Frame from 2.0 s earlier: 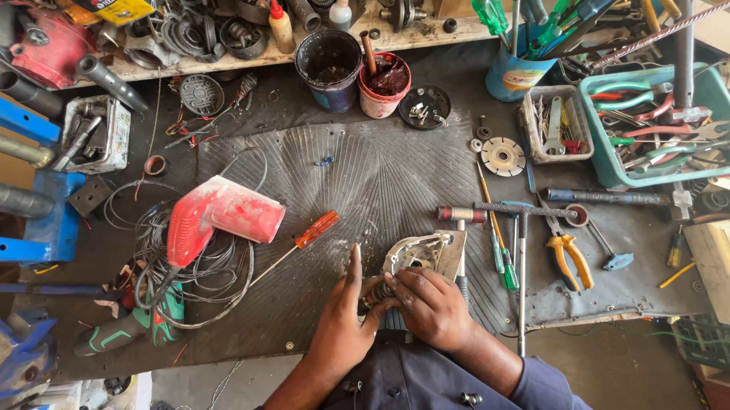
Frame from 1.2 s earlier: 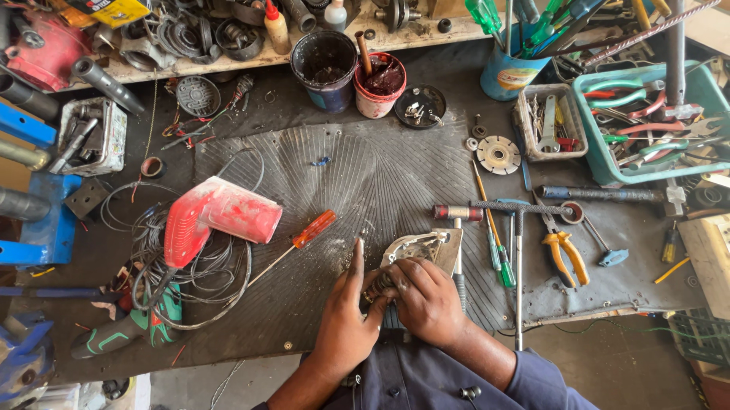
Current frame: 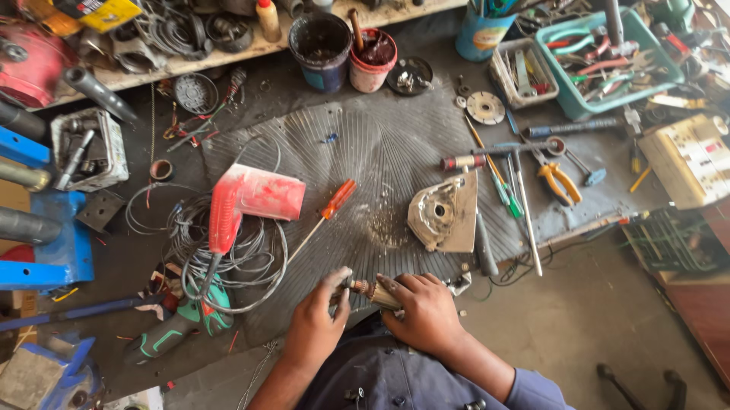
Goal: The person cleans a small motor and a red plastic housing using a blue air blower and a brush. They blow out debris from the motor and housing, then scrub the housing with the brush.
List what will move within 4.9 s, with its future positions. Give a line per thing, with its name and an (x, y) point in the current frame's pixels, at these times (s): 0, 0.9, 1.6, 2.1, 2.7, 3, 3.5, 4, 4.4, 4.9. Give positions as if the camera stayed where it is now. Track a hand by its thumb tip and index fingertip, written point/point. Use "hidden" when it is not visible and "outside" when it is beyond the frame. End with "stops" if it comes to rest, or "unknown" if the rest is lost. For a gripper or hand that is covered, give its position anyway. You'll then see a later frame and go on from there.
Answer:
motor armature with fan: (383, 295) (374, 317) (426, 214) (453, 202) (469, 173) (475, 147) (463, 159) (468, 171) stops
small black bearing cap: (343, 281) (344, 288) (371, 224) (365, 210) (362, 179) (361, 165) stops
left hand: (347, 294)/(344, 270) (349, 307)/(350, 281) (373, 226)/(377, 210) (362, 206)/(365, 203) (372, 155)/(367, 145) (393, 178)/(387, 177) (412, 223)/(406, 203) (415, 226)/(409, 208) stops
right hand: (387, 316)/(379, 275) (382, 325)/(377, 286) (413, 255)/(409, 218) (428, 255)/(426, 220) (426, 237)/(429, 205) (445, 208)/(442, 181) (442, 214)/(430, 189) (443, 218)/(430, 194) stops

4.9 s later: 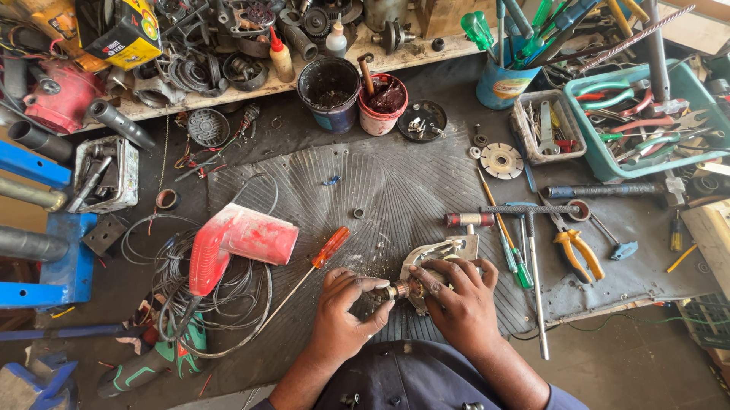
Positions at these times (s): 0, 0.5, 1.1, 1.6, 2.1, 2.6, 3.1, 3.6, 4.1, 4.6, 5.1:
motor armature with fan: (417, 288) (406, 326) (413, 330) (411, 314) (440, 242) (400, 151) stops
red plastic motor housing with cord: (238, 239) (238, 239) (238, 239) (238, 239) (238, 239) (241, 235) (305, 286) (330, 309) (320, 321) (328, 342) (324, 353)
black plastic baffle ring: hidden hidden hidden hidden hidden hidden (332, 269) (353, 320) (337, 334) (339, 363) (331, 382)
left hand: (390, 303)/(384, 284) (417, 351)/(403, 324) (432, 357)/(413, 330) (408, 325)/(396, 309) (218, 248)/(197, 232) (231, 231)/(204, 220) (283, 320)/(300, 310) (285, 332)/(302, 296) (313, 382)/(290, 319) (312, 403)/(283, 340) (302, 407)/(282, 362)
right hand: (428, 294)/(412, 268) (394, 346)/(395, 309) (395, 346)/(396, 313) (405, 334)/(403, 296) (449, 242)/(432, 232) (435, 207)/(425, 188) (382, 317)/(376, 255) (372, 322)/(355, 287) (366, 346)/(362, 307) (364, 380)/(366, 327) (318, 390)/(334, 327)

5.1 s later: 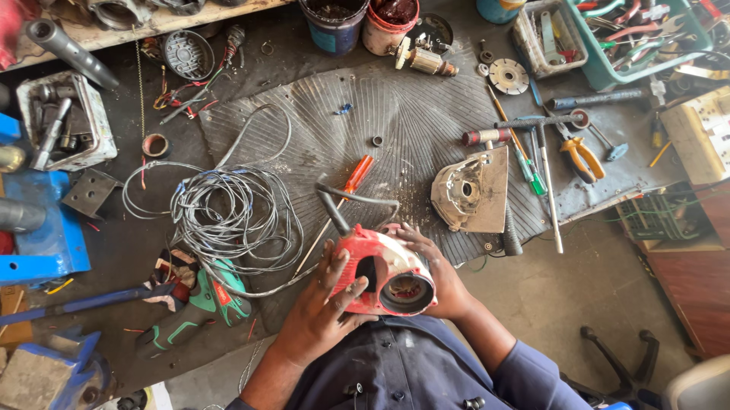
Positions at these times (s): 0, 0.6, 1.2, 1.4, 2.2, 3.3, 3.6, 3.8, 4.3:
red plastic motor housing with cord: (381, 273) (400, 269) (378, 227) (376, 237) (352, 234) (373, 218) stops
black plastic baffle ring: (406, 293) (425, 284) (400, 241) (401, 253) (366, 254) (358, 243) (357, 245) (344, 250) (322, 240)
left hand: (375, 323)/(365, 279) (394, 323)/(384, 271) (375, 271)/(333, 210) (374, 286)/(331, 226) (397, 286)/(374, 271) (346, 273)/(353, 261) (341, 280)/(343, 270) (326, 277)/(327, 270) (328, 269)/(319, 259)
right hand: (388, 304)/(401, 242) (392, 298)/(406, 225) (386, 267)/(398, 213) (382, 277)/(397, 219) (368, 264)/(378, 221) (376, 270)/(388, 189) (382, 262)/(386, 192) stops

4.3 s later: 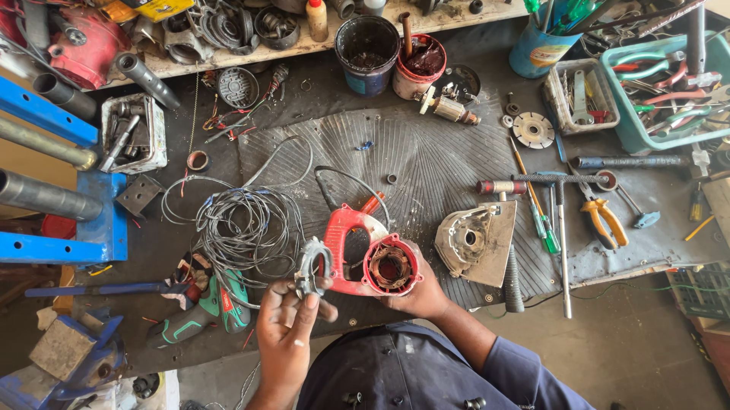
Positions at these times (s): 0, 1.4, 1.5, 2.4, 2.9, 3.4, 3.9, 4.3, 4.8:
red plastic motor housing with cord: (368, 253) (362, 253) (359, 251) (376, 250) (384, 247) (387, 253) (382, 249) stops
left hand: (312, 297)/(307, 286) (342, 289)/(323, 251) (340, 285)/(317, 247) (374, 263)/(363, 226) (386, 270)/(369, 226) (378, 271)/(357, 217) (382, 261)/(357, 204) (376, 260)/(351, 208) (374, 263)/(352, 218)
right hand: (375, 296)/(385, 233) (387, 266)/(389, 213) (384, 272)/(372, 224) (385, 256)/(375, 237) (395, 255)/(383, 236) (401, 259)/(390, 247) (384, 238)/(370, 224) (382, 257)/(384, 194) (382, 259)/(376, 229)

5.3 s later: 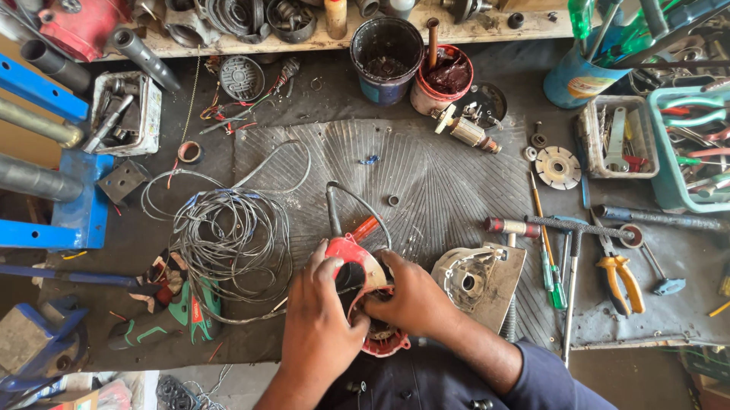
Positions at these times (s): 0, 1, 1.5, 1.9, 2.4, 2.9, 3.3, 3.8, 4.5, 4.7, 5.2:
red plastic motor housing with cord: (365, 292) (369, 306) (368, 309) (378, 289) (383, 289) (381, 288) (385, 287) (383, 287) (365, 297) (364, 314) (367, 324)
left hand: (356, 309)/(337, 259) (367, 330)/(343, 288) (364, 331)/(346, 277) (383, 294)/(353, 231) (393, 292)/(358, 225) (396, 292)/(355, 225) (394, 293)/(361, 217) (394, 291)/(365, 221) (346, 292)/(350, 272) (338, 320)/(350, 297) (355, 371)/(355, 347)
right hand: (368, 304)/(377, 253) (370, 327)/(383, 274) (381, 337)/(388, 272) (406, 316)/(400, 266) (406, 307)/(404, 276) (409, 312)/(405, 276) (408, 307)/(404, 279) (408, 303)/(406, 284) (417, 319)/(422, 296) (421, 351)/(419, 319) (411, 399)/(417, 376)

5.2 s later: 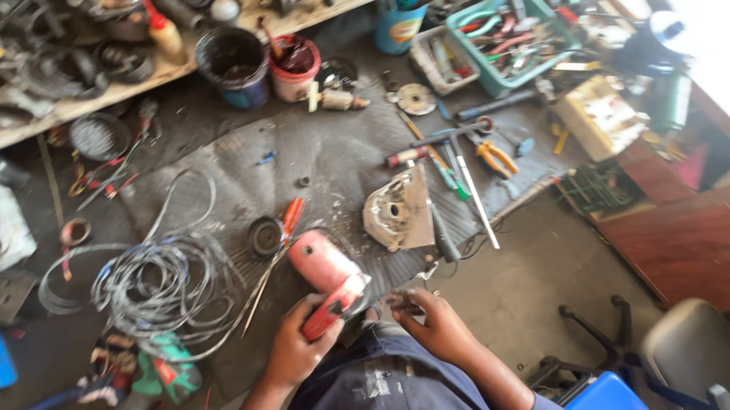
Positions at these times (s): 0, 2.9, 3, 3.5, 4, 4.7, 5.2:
red plastic motor housing with cord: (331, 281) (338, 287) (342, 293) (340, 297) (350, 297) (369, 305) (349, 311)
blue air blower: hidden (725, 153) (659, 219) (532, 324) (502, 308) (506, 305) (494, 301)
left hand: (340, 322)/(331, 305) (362, 310)/(337, 305) (366, 317)/(340, 306) (360, 315)/(354, 311) (363, 313)/(351, 300) (412, 335)/(388, 327) (376, 349)/(374, 328)
right hand: (395, 315)/(391, 299) outside (719, 245)/(722, 233) (545, 322)/(543, 311) (503, 300)/(505, 300) (503, 297)/(501, 294) (496, 301)/(494, 297)

